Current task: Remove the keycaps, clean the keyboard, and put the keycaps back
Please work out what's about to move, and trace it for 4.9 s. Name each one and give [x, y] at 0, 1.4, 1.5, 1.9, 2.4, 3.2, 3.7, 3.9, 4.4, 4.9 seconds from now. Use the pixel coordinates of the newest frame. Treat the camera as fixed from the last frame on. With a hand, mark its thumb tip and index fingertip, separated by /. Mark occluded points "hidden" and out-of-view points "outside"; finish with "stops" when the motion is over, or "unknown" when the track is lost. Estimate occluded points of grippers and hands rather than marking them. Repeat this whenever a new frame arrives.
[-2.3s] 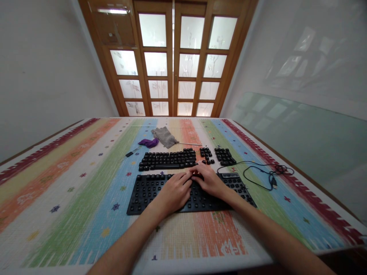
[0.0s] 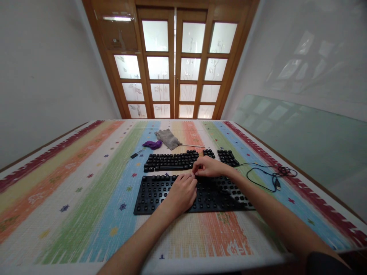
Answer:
black keycap: [188, 151] [186, 149] [186, 149] [192, 163] [197, 176] [200, 177] hidden hidden hidden hidden
left hand: [196, 189]/[197, 187] [196, 189]/[196, 188] [196, 189]/[196, 188] [196, 189]/[196, 188] [196, 189]/[197, 188] [196, 189]/[202, 181] [196, 190]/[201, 185] [198, 191]/[201, 186] [206, 199]/[203, 186] [205, 198]/[204, 186]
right hand: [197, 173]/[193, 174] [188, 150]/[186, 148] [188, 149]/[186, 148] [194, 165]/[194, 162] [199, 175]/[199, 174] [201, 177]/[199, 178] [201, 177]/[198, 179] [200, 177]/[198, 180] [201, 176]/[198, 178] [196, 154]/[194, 154]

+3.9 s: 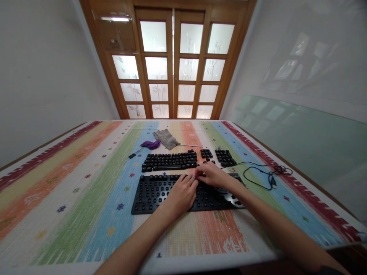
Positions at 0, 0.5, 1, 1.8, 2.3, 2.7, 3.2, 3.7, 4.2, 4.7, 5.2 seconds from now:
pair of black keycaps: [190, 151] [190, 151] [190, 151] [189, 150] [189, 149] [188, 149] [187, 149] [188, 147] [197, 166] [200, 170] [201, 173]
left hand: [195, 190]/[198, 185] [202, 198]/[200, 185] [202, 197]/[201, 185] [203, 198]/[201, 185] [203, 198]/[201, 185] [203, 198]/[201, 186] [203, 198]/[201, 186] [203, 198]/[201, 185] [199, 191]/[201, 178] [204, 176]/[201, 173] [198, 177]/[201, 173]
right hand: [198, 177]/[195, 179] [198, 176]/[196, 177] [194, 153]/[191, 154] [189, 149]/[187, 150] [188, 149]/[188, 150] [190, 149]/[185, 150] [189, 150]/[185, 152] [190, 148]/[186, 149] [200, 167]/[195, 167] [204, 173]/[198, 174] [205, 175]/[200, 172]

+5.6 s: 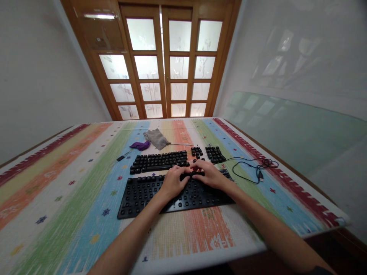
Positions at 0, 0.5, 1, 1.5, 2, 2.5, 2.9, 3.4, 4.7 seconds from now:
left hand: [188, 177]/[191, 174] [189, 177]/[191, 177] [189, 179]/[190, 180] [190, 181]/[197, 169] [190, 182]/[196, 175] [189, 181]/[189, 186] [191, 182]/[194, 177] [189, 182]/[196, 176] [146, 176]/[146, 182]
right hand: [194, 176]/[190, 171] [193, 176]/[190, 175] [195, 176]/[188, 171] [196, 176]/[189, 170] [195, 173]/[188, 173] [184, 170]/[182, 172] [196, 176]/[189, 174] [196, 178]/[188, 174] [164, 176]/[166, 180]

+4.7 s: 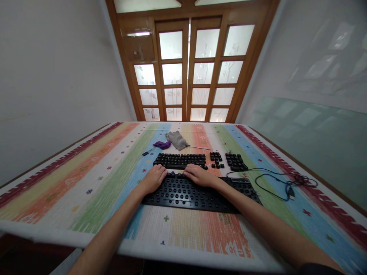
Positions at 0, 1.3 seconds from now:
right hand: [183, 174]/[185, 178] [213, 191]/[204, 180]

